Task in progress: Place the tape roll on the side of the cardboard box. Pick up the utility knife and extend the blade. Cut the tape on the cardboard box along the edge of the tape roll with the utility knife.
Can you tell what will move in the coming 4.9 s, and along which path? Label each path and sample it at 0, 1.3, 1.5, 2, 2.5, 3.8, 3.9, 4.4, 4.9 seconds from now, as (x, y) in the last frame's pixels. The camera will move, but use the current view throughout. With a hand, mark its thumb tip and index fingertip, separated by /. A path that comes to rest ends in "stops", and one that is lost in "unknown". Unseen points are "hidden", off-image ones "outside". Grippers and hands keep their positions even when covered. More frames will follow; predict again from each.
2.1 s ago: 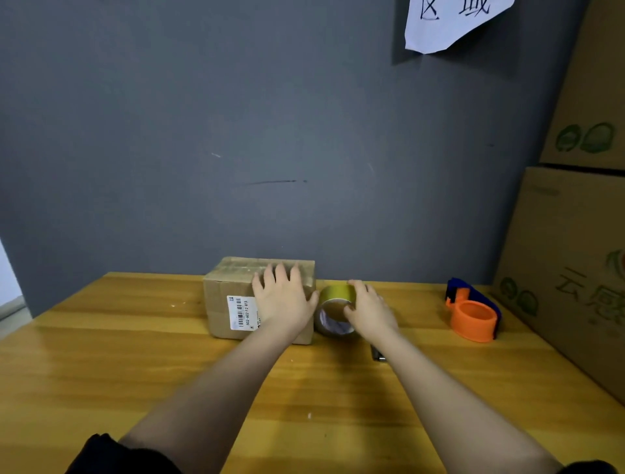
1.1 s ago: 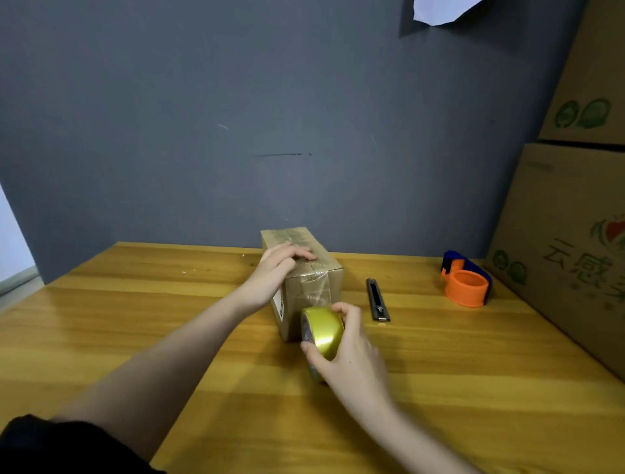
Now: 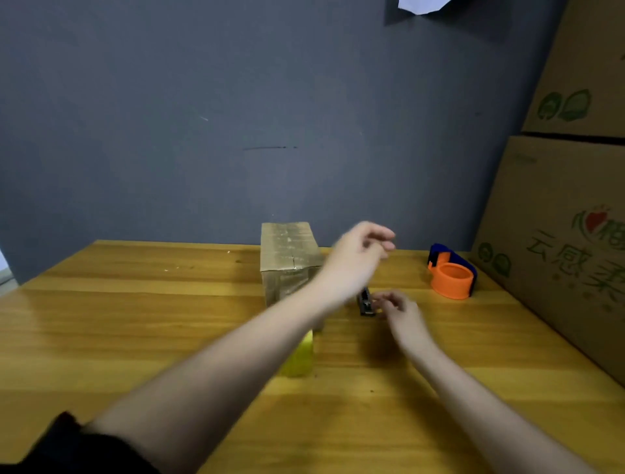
yellowish packing tape roll: (298, 356) (298, 356) (298, 356) (298, 356) (298, 356) (298, 356) (298, 356) (295, 338) (295, 338)
black utility knife: (365, 300) (376, 311) (377, 312) (389, 316) (389, 312) (374, 296) (362, 296) (347, 300) (341, 299)
left hand: (371, 246)/(389, 238) (369, 304)/(372, 299) (368, 306)/(370, 298) (370, 306)/(385, 308) (380, 311)/(396, 316) (338, 281)/(348, 269) (299, 277)/(307, 264) (295, 300)/(275, 249) (298, 310)/(271, 250)
right hand: (381, 303)/(368, 302) (384, 325)/(374, 315) (381, 331)/(369, 320) (390, 317)/(396, 336) (388, 315)/(398, 332) (376, 289)/(365, 307) (365, 289)/(354, 308) (349, 296)/(338, 312) (350, 308)/(357, 301)

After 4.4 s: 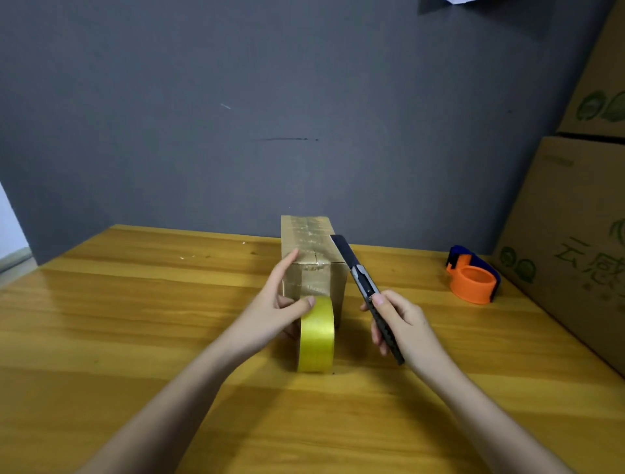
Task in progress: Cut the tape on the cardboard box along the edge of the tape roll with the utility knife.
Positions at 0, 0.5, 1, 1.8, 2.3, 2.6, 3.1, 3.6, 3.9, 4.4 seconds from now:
black utility knife: (372, 299) (369, 297) (358, 301) (358, 299) (356, 298) (359, 304) (347, 303) (361, 304) (351, 303) (361, 304)
left hand: (317, 296)/(299, 243) (320, 306)/(294, 244) (320, 309)/(296, 245) (322, 309)/(295, 245) (319, 312)/(288, 246) stops
right hand: (372, 295)/(360, 311) (375, 308)/(381, 300) (367, 316)/(382, 306) (367, 317)/(383, 305) (363, 313)/(379, 302) (367, 316)/(383, 306) (364, 323)/(374, 305) (374, 318)/(386, 304) (384, 326)/(381, 304) (368, 309)/(369, 292)

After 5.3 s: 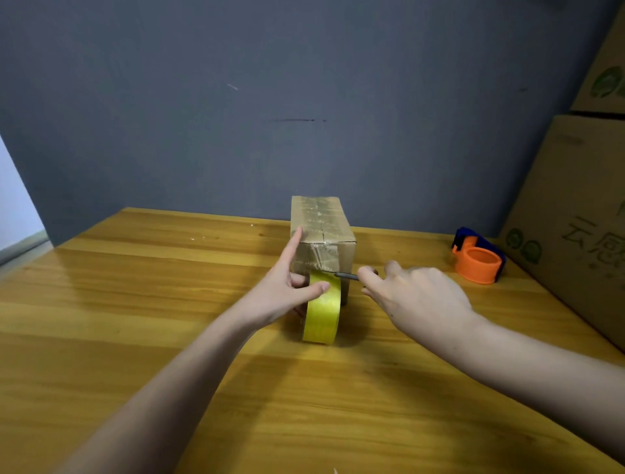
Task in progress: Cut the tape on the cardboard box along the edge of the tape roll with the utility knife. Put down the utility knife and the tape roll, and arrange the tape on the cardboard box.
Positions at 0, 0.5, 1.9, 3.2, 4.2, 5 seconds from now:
yellowish packing tape roll: (322, 307) (321, 311) (434, 312) (438, 317) stops
black utility knife: (356, 277) (376, 279) (496, 332) (502, 352) stops
left hand: (327, 283)/(299, 224) (328, 291)/(302, 228) (463, 351)/(464, 333) (307, 225)/(325, 219) (322, 246)/(323, 220) (328, 235)/(323, 226)
right hand: (389, 302)/(388, 283) (384, 289)/(399, 285) (496, 344)/(503, 329) (323, 251)/(311, 261) (321, 257)/(318, 279) (333, 234)/(337, 219)

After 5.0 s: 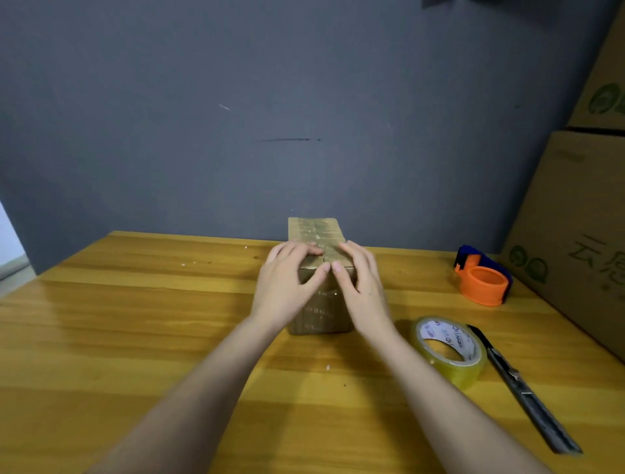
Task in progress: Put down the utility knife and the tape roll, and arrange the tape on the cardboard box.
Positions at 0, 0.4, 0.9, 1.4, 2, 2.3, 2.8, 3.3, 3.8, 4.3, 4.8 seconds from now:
left hand: (328, 263)/(322, 253) (330, 271)/(320, 248) (332, 300)/(303, 237) (321, 268)/(311, 253) (324, 295)/(311, 249) (320, 285)/(311, 250) (316, 281)/(309, 249) (317, 291)/(311, 250) (312, 274)/(309, 250) (315, 297)/(311, 251) (315, 271)/(294, 236)
right hand: (333, 262)/(337, 244) (334, 275)/(340, 249) (329, 293)/(342, 250) (328, 267)/(343, 251) (327, 290)/(345, 250) (326, 282)/(344, 250) (322, 278)/(345, 250) (324, 288)/(343, 251) (317, 276)/(345, 250) (326, 311)/(344, 250) (344, 296)/(365, 251)

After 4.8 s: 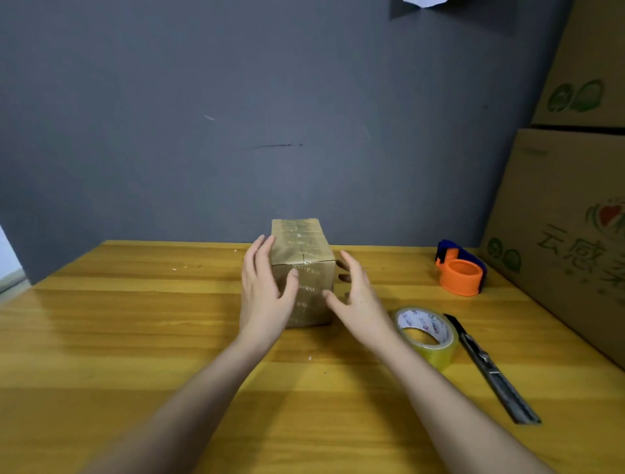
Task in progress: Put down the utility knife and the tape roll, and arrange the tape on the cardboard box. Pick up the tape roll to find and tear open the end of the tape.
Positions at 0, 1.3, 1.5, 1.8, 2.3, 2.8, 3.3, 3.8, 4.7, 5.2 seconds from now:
yellowish packing tape roll: (426, 335) (400, 310) (397, 308) (399, 306) stops
left hand: (292, 267)/(272, 236) (398, 306)/(416, 298) (395, 296)/(408, 295) (390, 289)/(406, 299) (387, 297)/(413, 305) (396, 293)/(416, 294) (391, 296)/(415, 295) (391, 293)/(417, 292) (391, 294)/(417, 293) (396, 300)/(416, 296)
right hand: (322, 290)/(341, 247) (405, 306)/(411, 273) (399, 308)/(412, 272) (398, 310)/(417, 271) (399, 309)/(418, 270) (401, 307)/(421, 271) stops

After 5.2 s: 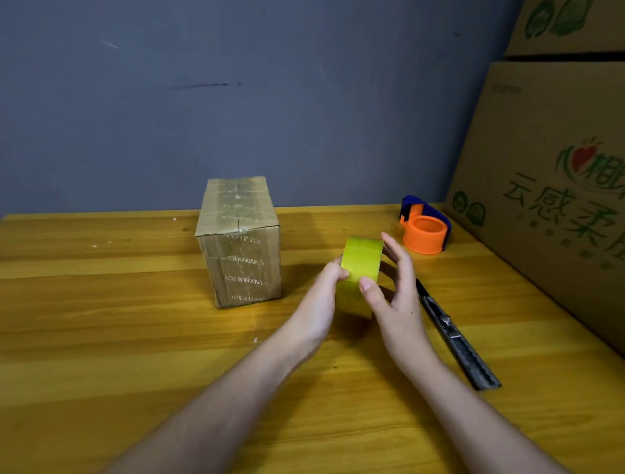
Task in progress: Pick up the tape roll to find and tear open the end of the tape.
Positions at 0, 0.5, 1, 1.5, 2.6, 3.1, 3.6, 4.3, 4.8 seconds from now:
yellowish packing tape roll: (358, 276) (352, 277) (352, 281) (350, 282) (340, 275) (341, 276) (339, 274) (332, 273) (337, 275)
left hand: (349, 270)/(373, 263) (367, 300)/(349, 262) (362, 303)/(352, 264) (361, 307)/(352, 267) (353, 294)/(339, 264) stops
right hand: (360, 275)/(378, 234) (358, 273)/(371, 233) (355, 277)/(353, 268) (363, 274)/(363, 264) (355, 275)/(354, 275) (366, 268)/(369, 263) (402, 258)/(387, 249) (379, 274)/(377, 269) (384, 280)/(372, 276)

